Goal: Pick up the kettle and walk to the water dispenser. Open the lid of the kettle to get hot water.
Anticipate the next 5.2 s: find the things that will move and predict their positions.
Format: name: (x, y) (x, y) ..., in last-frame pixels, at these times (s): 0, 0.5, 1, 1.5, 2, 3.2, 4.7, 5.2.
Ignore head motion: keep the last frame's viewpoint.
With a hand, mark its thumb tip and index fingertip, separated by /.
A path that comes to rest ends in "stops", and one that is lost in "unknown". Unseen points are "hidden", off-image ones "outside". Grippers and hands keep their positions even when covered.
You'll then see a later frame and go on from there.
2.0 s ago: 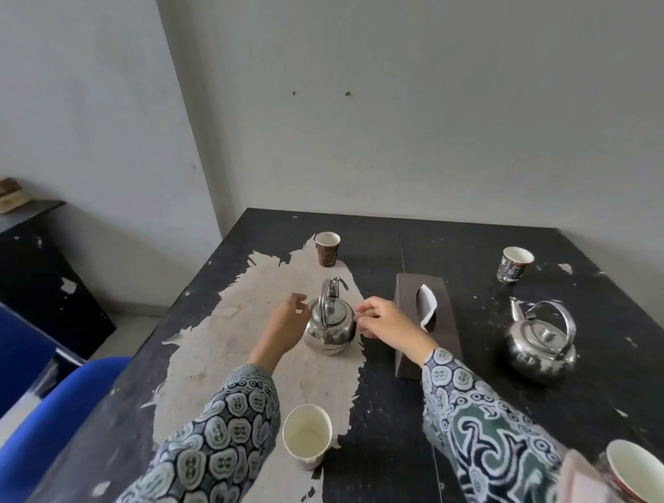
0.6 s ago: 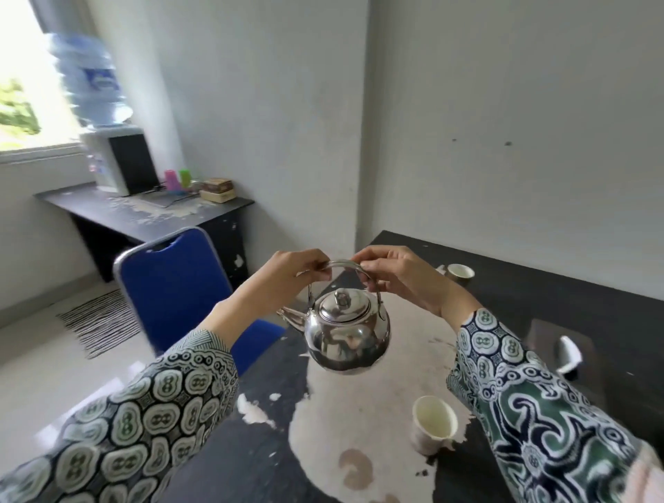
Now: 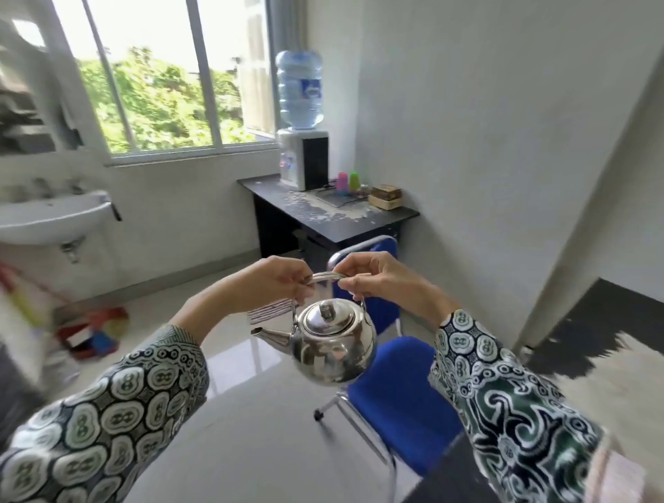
steel kettle: (333, 342) (159, 289) (167, 214) (181, 186) (207, 164) (241, 164) (245, 177) (245, 177)
round steel kettle lid: (329, 316) (151, 266) (162, 196) (178, 173) (204, 153) (237, 153) (241, 162) (240, 160)
left hand: (312, 295)/(310, 294) (146, 233)/(140, 249) (162, 177)/(154, 190) (182, 163)/(175, 170) (211, 148)/(207, 154) (246, 160)/(240, 159) (247, 177)/(252, 172) (246, 177)/(252, 173)
right hand: (338, 286)/(333, 282) (167, 244)/(168, 242) (174, 186)/(175, 186) (190, 170)/(190, 169) (217, 155)/(217, 154) (247, 165)/(246, 161) (246, 172)/(251, 176) (248, 174)/(248, 174)

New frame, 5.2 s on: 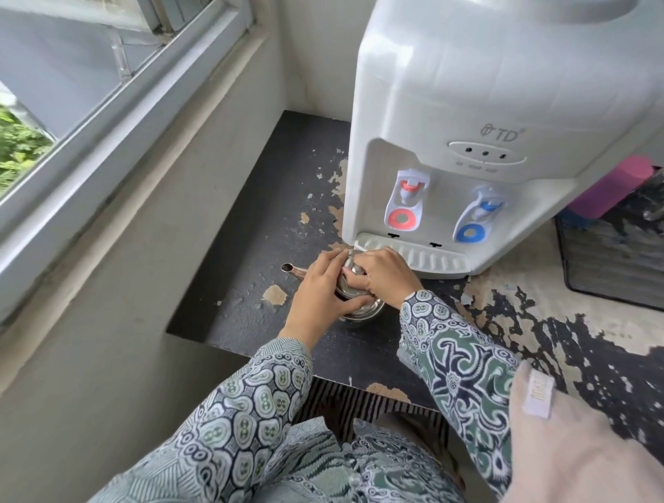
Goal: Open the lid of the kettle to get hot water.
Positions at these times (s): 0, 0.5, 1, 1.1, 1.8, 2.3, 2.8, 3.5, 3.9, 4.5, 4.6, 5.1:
steel kettle: (355, 296) (352, 296) (352, 292) (356, 293) (354, 293) (380, 270) (395, 254) (393, 249) stops
round steel kettle lid: (356, 275) (361, 265) (416, 304) (420, 312) (429, 310) stops
red hot water tap lever: (403, 213) (403, 213) (403, 213) (403, 213) (403, 213) (403, 213) (403, 213) (405, 218) (417, 200) (413, 205) stops
left hand: (371, 301)/(346, 252) (370, 301)/(347, 255) (366, 301)/(344, 253) (371, 302)/(349, 253) (360, 335)/(339, 262) (387, 306)/(355, 222) (406, 283)/(368, 212) (402, 273)/(374, 194) stops
right hand: (350, 273)/(362, 279) (360, 246)/(371, 276) (412, 297)/(430, 313) (413, 308)/(429, 316) (387, 293)/(385, 277) (405, 269)/(413, 249) (419, 249)/(435, 226) (408, 228)/(412, 252) (435, 208)/(416, 221) (412, 250)/(421, 231) (411, 251)/(419, 232) (410, 252)/(416, 235)

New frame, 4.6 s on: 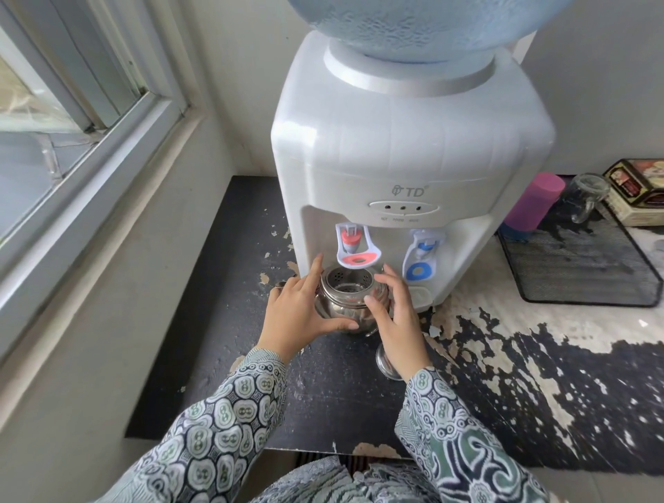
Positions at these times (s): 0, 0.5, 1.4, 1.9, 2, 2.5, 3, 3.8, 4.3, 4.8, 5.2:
left hand: (361, 326)/(319, 250) (359, 326)/(319, 252) (360, 326)/(322, 251) (360, 326)/(324, 252) (360, 326)/(325, 253) (361, 325)/(326, 250) (359, 326)/(324, 252) (359, 325)/(323, 252) (360, 327)/(325, 253) (358, 335)/(324, 257) (355, 351)/(323, 280)
right hand: (367, 299)/(371, 278) (366, 299)/(370, 282) (364, 300)/(367, 286) (364, 300)/(368, 288) (365, 301)/(369, 288) (383, 286)/(377, 283) (375, 228)/(376, 257) (363, 254)/(375, 280) (361, 274)/(369, 281) (359, 300)/(376, 269) (360, 317)/(375, 281)

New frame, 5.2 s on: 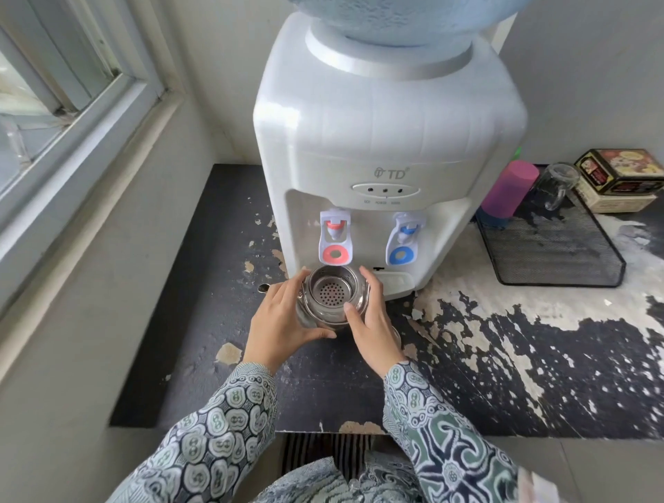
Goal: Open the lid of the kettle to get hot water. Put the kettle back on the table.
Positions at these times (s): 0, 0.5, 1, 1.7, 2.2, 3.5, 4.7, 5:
steel kettle: (332, 298) (327, 337) (328, 343) (322, 343) (316, 346) (327, 347) outside outside
round steel kettle lid: (376, 338) (376, 338) (381, 348) (331, 331) (315, 338) (322, 342) outside hidden
left hand: (341, 338)/(308, 270) (331, 380)/(300, 310) (331, 387)/(303, 304) (331, 388)/(303, 305) (331, 385)/(304, 311) (335, 332)/(309, 332) outside outside
right hand: (346, 305)/(360, 270) (344, 350)/(355, 313) (382, 355)/(383, 338) (332, 330)/(335, 317) (321, 337)/(324, 320) (346, 292)/(328, 309) outside outside

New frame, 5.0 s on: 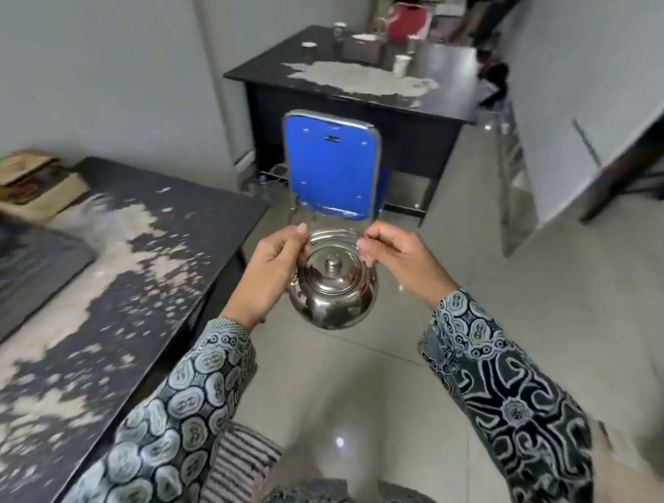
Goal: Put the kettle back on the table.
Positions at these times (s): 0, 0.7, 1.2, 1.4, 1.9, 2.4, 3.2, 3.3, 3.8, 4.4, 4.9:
steel kettle: (333, 286) (523, 180) (537, 111) (538, 98) (510, 61) (485, 19) (456, 22) (450, 25) (423, 48) (401, 59) (400, 57)
round steel kettle lid: (333, 268) (530, 167) (542, 102) (540, 90) (508, 54) (481, 10) (452, 17) (446, 21) (420, 44) (398, 55) (398, 54)
left hand: (306, 227)/(307, 261) (532, 126)/(527, 139) (542, 76)/(539, 83) (538, 66)/(537, 71) (504, 24)/(507, 33) (484, 5)/(475, 2) (458, 24)/(452, 9) (452, 30)/(446, 15) (424, 55)/(418, 41) (403, 67)/(397, 54) (403, 64)/(395, 56)
right hand: (357, 242)/(363, 258) (557, 142)/(559, 149) (562, 81)/(557, 90) (557, 74)/(550, 77) (521, 40)/(520, 34) outside (454, 6)/(453, 3) (447, 13)/(448, 9) (423, 39)/(420, 37) (412, 62)/(401, 55) (413, 58)/(404, 58)

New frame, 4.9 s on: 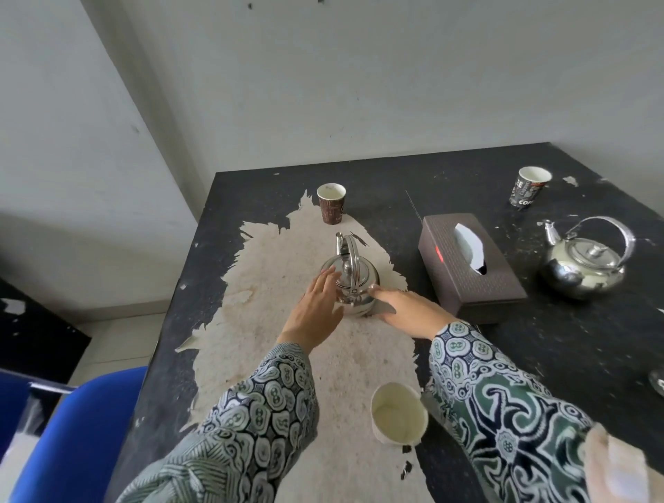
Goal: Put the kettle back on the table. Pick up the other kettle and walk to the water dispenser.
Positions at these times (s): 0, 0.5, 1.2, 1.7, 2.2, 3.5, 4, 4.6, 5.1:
steel kettle: (350, 283) (374, 287) (374, 287) (374, 287) (374, 287) (374, 287) hidden hidden hidden
round steel kettle lid: (350, 271) (374, 272) (374, 272) (374, 272) (374, 272) (374, 272) hidden hidden hidden
steel kettle: (584, 267) (584, 267) (584, 267) (602, 272) (608, 276) outside hidden hidden outside
left hand: (340, 305)/(337, 271) (343, 272)/(347, 251) (585, 283)/(572, 262) (651, 278)/(636, 258) (630, 253)/(617, 224) unknown
right hand: (380, 310)/(366, 291) (457, 284)/(445, 289) outside (659, 244)/(649, 234) (657, 232)/(655, 236) unknown

